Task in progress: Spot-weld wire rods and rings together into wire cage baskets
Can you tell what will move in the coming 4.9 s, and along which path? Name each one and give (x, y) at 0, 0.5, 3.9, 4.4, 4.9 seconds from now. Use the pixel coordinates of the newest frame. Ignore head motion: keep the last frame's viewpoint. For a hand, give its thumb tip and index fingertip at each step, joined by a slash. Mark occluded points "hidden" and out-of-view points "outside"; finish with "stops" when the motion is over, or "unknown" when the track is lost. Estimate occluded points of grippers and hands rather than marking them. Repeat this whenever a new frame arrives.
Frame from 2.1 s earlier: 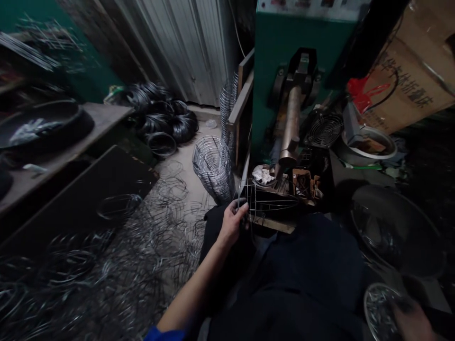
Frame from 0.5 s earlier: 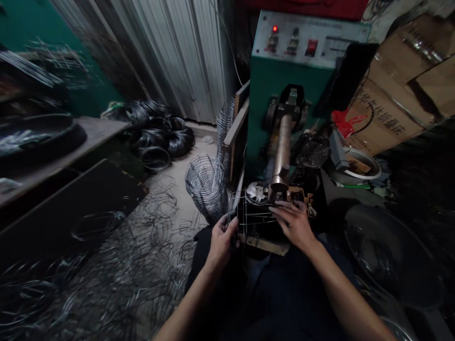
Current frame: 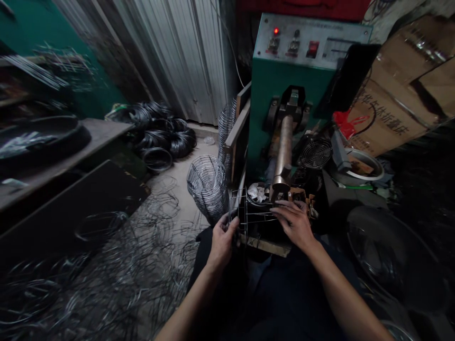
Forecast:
wire cage basket: hidden hidden (260, 253) (259, 252) (266, 230)
left hand: (239, 219)/(236, 212) (240, 216)/(238, 210) (252, 249)/(249, 252) (252, 256)/(255, 249) (247, 235)/(246, 223)

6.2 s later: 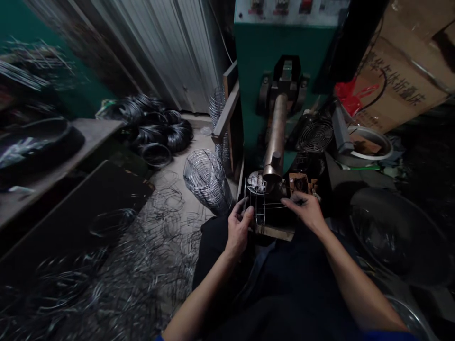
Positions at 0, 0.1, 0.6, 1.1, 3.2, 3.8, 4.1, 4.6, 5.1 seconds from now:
wire cage basket: (270, 205) (271, 204) (271, 198) (271, 195) (274, 217) (272, 210) (273, 204) (273, 201) (273, 199)
left hand: (253, 208)/(248, 198) (252, 206)/(247, 195) (254, 199)/(250, 191) (255, 195)/(252, 188) (250, 223)/(247, 212) (251, 218)/(248, 208) (253, 213)/(249, 205) (254, 207)/(250, 200) (255, 206)/(252, 200)
right hand: (284, 200)/(293, 207) (284, 199)/(294, 206) (285, 193)/(296, 200) (285, 189)/(296, 196) (318, 203)/(323, 215) (299, 201)/(311, 213) (300, 197)/(311, 208) (300, 191)/(311, 201) (301, 191)/(311, 200)

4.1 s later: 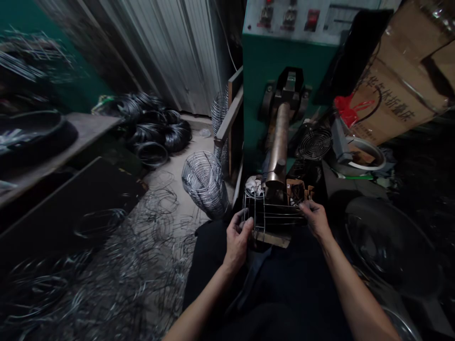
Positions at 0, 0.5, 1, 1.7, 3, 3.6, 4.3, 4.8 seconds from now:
wire cage basket: (272, 209) (272, 207) (273, 205) (262, 248) (271, 208) (272, 205) (271, 205) (271, 199)
left hand: (253, 219)/(249, 210) (254, 212)/(249, 205) (255, 211)/(251, 205) (238, 263)/(237, 238) (249, 224)/(247, 209) (252, 220)/(251, 208) (255, 213)/(251, 201) (255, 207)/(251, 197)
right hand: (299, 204)/(310, 215) (300, 198)/(309, 208) (301, 198)/(309, 207) (290, 248)/(290, 246) (294, 197)/(306, 205) (299, 195)/(306, 201) (294, 197)/(301, 205) (293, 192)/(300, 200)

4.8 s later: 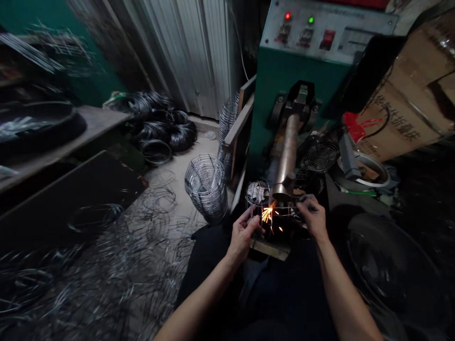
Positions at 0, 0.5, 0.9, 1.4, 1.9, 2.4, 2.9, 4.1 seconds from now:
wire cage basket: (274, 208) (280, 243) (272, 297) (274, 287) (274, 281) (275, 279) (276, 276) (279, 280)
left hand: (259, 216)/(254, 204) (250, 262)/(262, 259) (255, 249)/(257, 241) (263, 234)/(264, 232) (260, 220)/(260, 223) (258, 215)/(257, 220) (257, 214)/(253, 223) (258, 213)/(252, 222)
right hand: (298, 203)/(304, 212) (321, 232)/(311, 225) (277, 248)/(275, 243) (293, 240)/(286, 228) (286, 222)/(280, 212) (284, 216)/(279, 209) (284, 214)/(279, 208) (283, 213)/(280, 216)

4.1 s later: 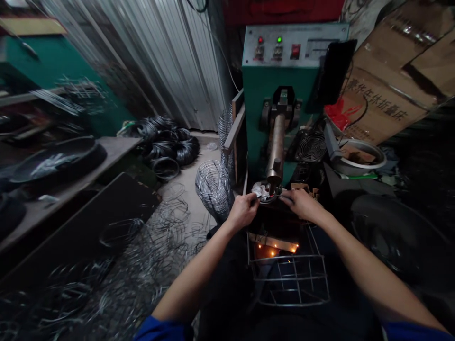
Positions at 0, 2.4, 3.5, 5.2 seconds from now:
wire cage basket: (284, 254) (271, 226) (261, 211) hidden
left hand: (259, 201)/(255, 209) (264, 243)/(247, 222) (258, 231)/(239, 216) unknown

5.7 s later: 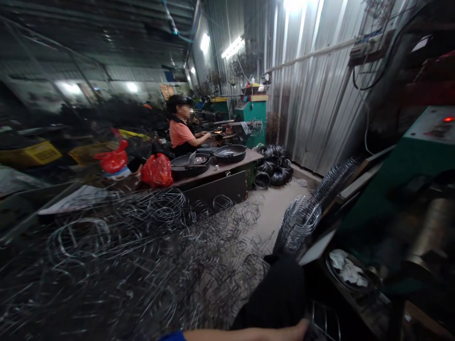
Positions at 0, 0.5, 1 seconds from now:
wire cage basket: hidden (360, 317) (357, 296)

